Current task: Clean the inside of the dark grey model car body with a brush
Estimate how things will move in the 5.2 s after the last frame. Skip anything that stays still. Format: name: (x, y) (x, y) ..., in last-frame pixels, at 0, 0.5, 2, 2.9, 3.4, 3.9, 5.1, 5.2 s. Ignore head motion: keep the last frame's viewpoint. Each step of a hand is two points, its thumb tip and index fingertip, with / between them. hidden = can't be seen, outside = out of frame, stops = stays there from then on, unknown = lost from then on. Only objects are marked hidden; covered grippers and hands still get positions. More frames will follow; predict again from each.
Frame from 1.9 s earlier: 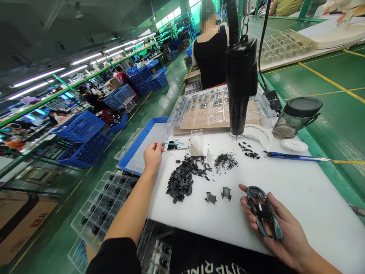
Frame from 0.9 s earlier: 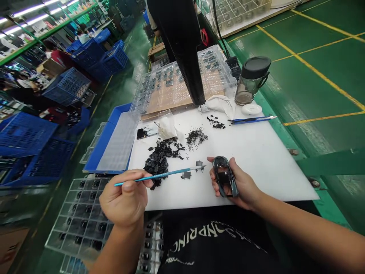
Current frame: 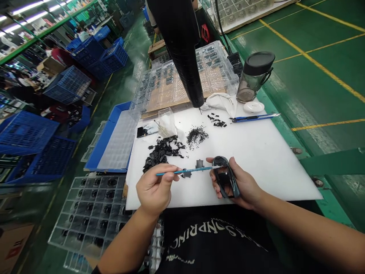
thin blue-handled brush: (186, 171) (190, 179) hidden (131, 132) (147, 175) (179, 176) (182, 180) (184, 179)
left hand: (171, 173)/(175, 168) (180, 190)/(183, 179) unknown

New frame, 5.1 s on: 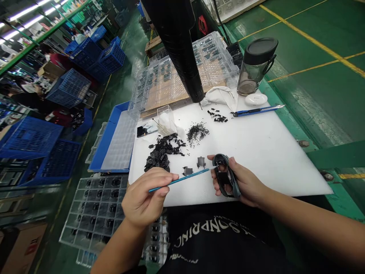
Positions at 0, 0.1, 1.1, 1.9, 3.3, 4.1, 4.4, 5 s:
thin blue-handled brush: (182, 179) (184, 178) hidden (134, 138) stops

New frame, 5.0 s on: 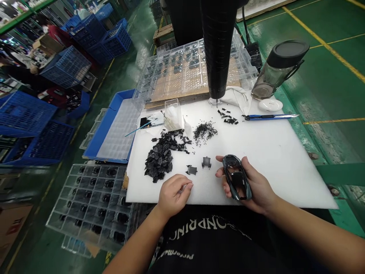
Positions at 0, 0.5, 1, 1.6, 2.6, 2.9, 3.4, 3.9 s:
left hand: (189, 185)/(192, 184) (189, 185)/(192, 184) (189, 185)/(192, 185) (190, 184)/(193, 184) (186, 163)/(186, 160) (187, 174)/(188, 170) (168, 156)/(168, 155) (162, 147)/(164, 147)

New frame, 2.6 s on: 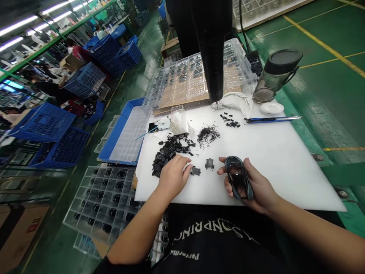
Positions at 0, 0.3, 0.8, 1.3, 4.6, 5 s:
dark grey model car body: (238, 179) (238, 178) (239, 178) (238, 178) hidden (257, 172)
left hand: (190, 164)/(190, 162) (191, 176)/(193, 172) (174, 158)/(173, 157) (168, 150)/(169, 150) (160, 88)/(158, 88) (156, 110)/(154, 108)

